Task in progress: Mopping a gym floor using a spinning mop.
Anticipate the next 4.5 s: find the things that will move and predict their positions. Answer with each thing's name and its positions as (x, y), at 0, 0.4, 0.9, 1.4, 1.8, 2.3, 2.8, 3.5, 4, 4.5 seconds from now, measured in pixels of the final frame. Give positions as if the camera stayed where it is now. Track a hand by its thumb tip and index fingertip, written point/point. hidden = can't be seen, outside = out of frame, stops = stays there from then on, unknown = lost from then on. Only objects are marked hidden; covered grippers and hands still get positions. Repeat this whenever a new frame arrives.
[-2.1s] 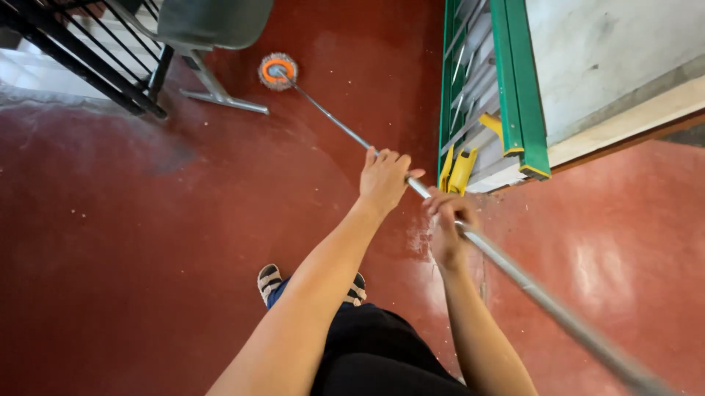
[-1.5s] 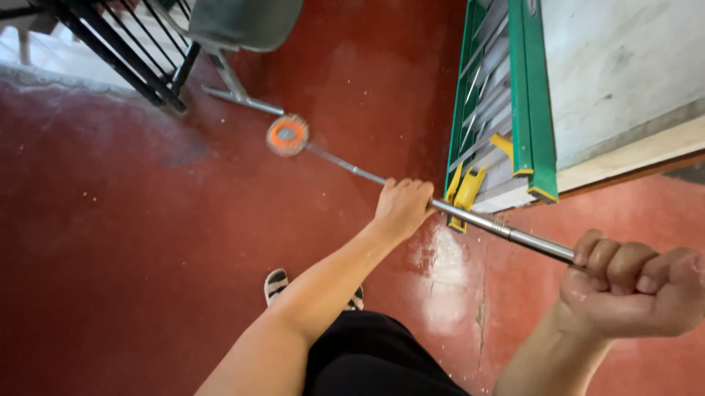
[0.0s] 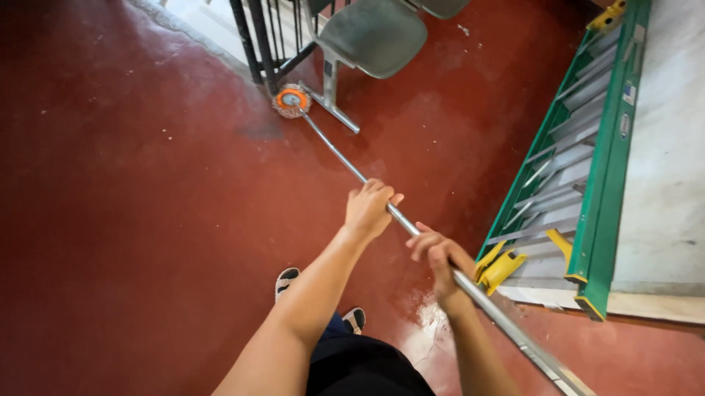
spin mop with orange head and metal handle: (397, 213) (403, 222) (365, 181) (277, 150) (274, 178) (283, 218) (254, 168) (250, 124) (238, 122) (188, 188)
left hand: (399, 199)/(389, 205) (396, 202)/(392, 215) (362, 174)/(360, 179) (296, 146)/(287, 157) (300, 169)/(290, 180) (319, 196)/(305, 207) (294, 149)/(283, 161) (276, 130)/(274, 131) (276, 128)/(272, 129) (255, 180)/(234, 191)
right hand: (434, 250)/(430, 267) (463, 256)/(454, 274) (413, 203)/(411, 222) (301, 169)/(302, 192) (294, 209)/(287, 235) (256, 320)/(268, 330) (215, 224)/(226, 235) (220, 136)/(213, 140) (184, 149)/(178, 158) (61, 323)/(98, 326)

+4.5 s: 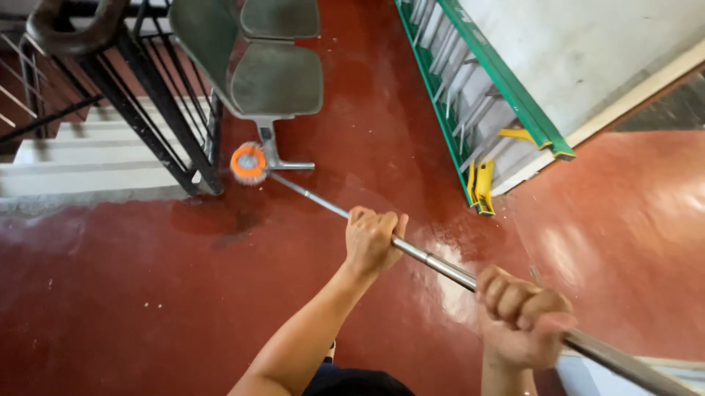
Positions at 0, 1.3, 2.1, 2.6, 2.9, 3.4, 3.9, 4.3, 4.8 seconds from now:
spin mop with orange head and metal handle: (404, 246) (529, 335) outside outside outside outside outside outside outside
left hand: (398, 214)/(392, 235) (504, 309)/(499, 313) (186, 382)/(170, 356) (424, 364)/(401, 362) outside/(538, 391) outside outside (145, 373)/(142, 373) (48, 312)/(56, 317)
right hand: (554, 314)/(524, 326) outside outside outside outside outside outside outside outside

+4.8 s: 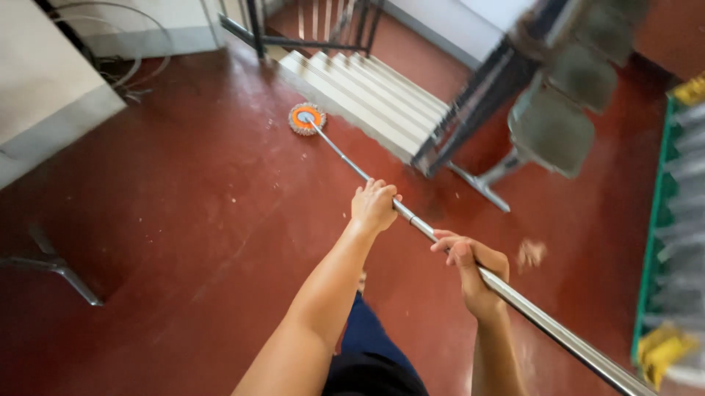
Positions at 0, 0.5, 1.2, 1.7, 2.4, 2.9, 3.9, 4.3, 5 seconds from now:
spin mop with orange head and metal handle: (403, 210) (356, 140) (318, 104) (280, 91) (368, 185) (486, 322) (302, 172) (368, 258) (342, 283)
left hand: (398, 197)/(393, 202) (349, 143)/(345, 145) (319, 118)/(319, 116) (284, 104)/(286, 106) (359, 194)/(367, 189) (468, 307)/(466, 308) (313, 174)/(310, 170) (369, 251)/(375, 245) (353, 273)/(348, 267)
right hand: (459, 239)/(450, 267) (384, 149)/(382, 160) (326, 105)/(329, 115) (294, 85)/(296, 108) (421, 212)/(417, 240) outside (287, 195)/(285, 213) (351, 312)/(340, 313) (336, 391)/outside

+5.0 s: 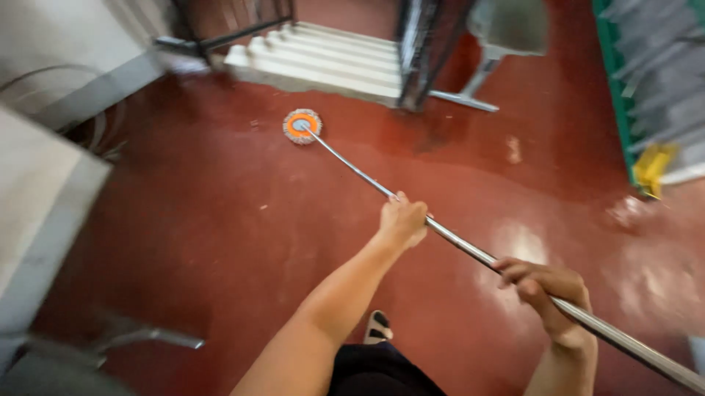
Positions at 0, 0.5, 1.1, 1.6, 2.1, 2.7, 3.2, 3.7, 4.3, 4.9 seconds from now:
spin mop with orange head and metal handle: (436, 227) (270, 232) (478, 272) (615, 334) (530, 305) (252, 269) (354, 241) (443, 257) (343, 224) (526, 175)
left hand: (423, 219)/(414, 217) (270, 224)/(263, 221) (453, 252)/(444, 251) (580, 306)/(568, 298) (501, 278)/(493, 276) (256, 251)/(250, 249) (345, 229)/(349, 230) (414, 251)/(417, 252) (339, 228)/(308, 203) (496, 148)/(486, 172)
right hand: (523, 291)/(520, 307) (292, 268)/(299, 278) (574, 334)/(552, 348) outside outside (280, 330)/(284, 334) (435, 290)/(445, 305) (703, 313)/(693, 310) (411, 242)/(392, 249) (664, 149)/(620, 166)

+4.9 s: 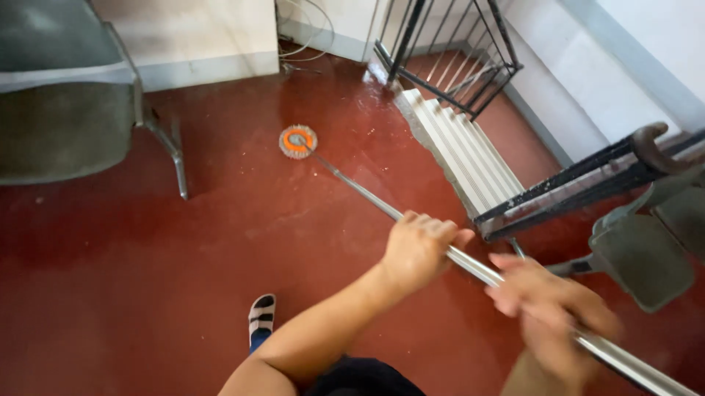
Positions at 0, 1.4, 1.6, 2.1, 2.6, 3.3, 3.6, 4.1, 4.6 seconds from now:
spin mop with orange head and metal handle: (459, 259) (410, 196) (384, 174) (429, 223) (361, 181) (387, 219) (343, 177) (442, 229) (313, 180)
left hand: (468, 237)/(445, 246) (380, 245)/(377, 223) (373, 250)/(369, 236) (382, 242)/(382, 237) (348, 249)/(349, 244) (367, 235)/(363, 211) (350, 233)/(343, 204) (434, 239)/(435, 195) (344, 250)/(321, 212)
right hand: (550, 313)/(518, 311) (531, 238)/(527, 251) (429, 196)/(415, 192) (669, 299)/(656, 320) (402, 202)/(391, 205) (645, 329)/(571, 318) (382, 203)/(379, 219) (633, 270)/(575, 294) (353, 198)/(348, 216)

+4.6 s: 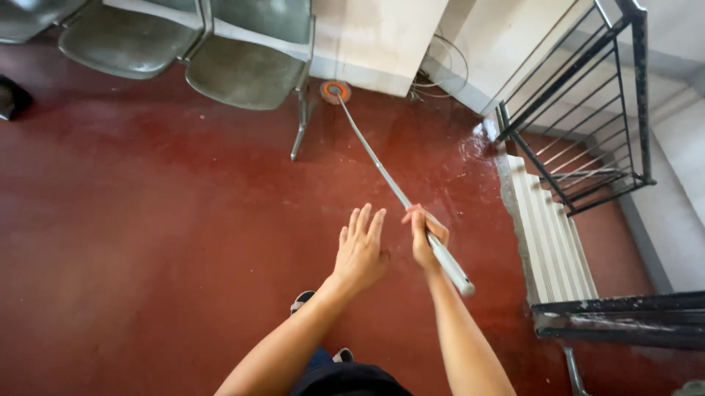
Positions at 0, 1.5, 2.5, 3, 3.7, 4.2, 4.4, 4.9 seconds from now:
spin mop with orange head and metal handle: (390, 181) (421, 146) (414, 29) outside outside (383, 10) (387, 14) outside
left hand: (385, 256)/(381, 212) (347, 195)/(351, 168) (368, 58)/(374, 30) (365, 27)/(367, 2) (359, 31)/(363, 13) (358, 16)/outside (358, 19)/(364, 1) (364, 23)/(368, 9)
right hand: (416, 211)/(403, 226) (450, 131)/(436, 150) (397, 13)/(405, 25) outside outside (366, 6)/(365, 21) (369, 9)/(375, 18) outside

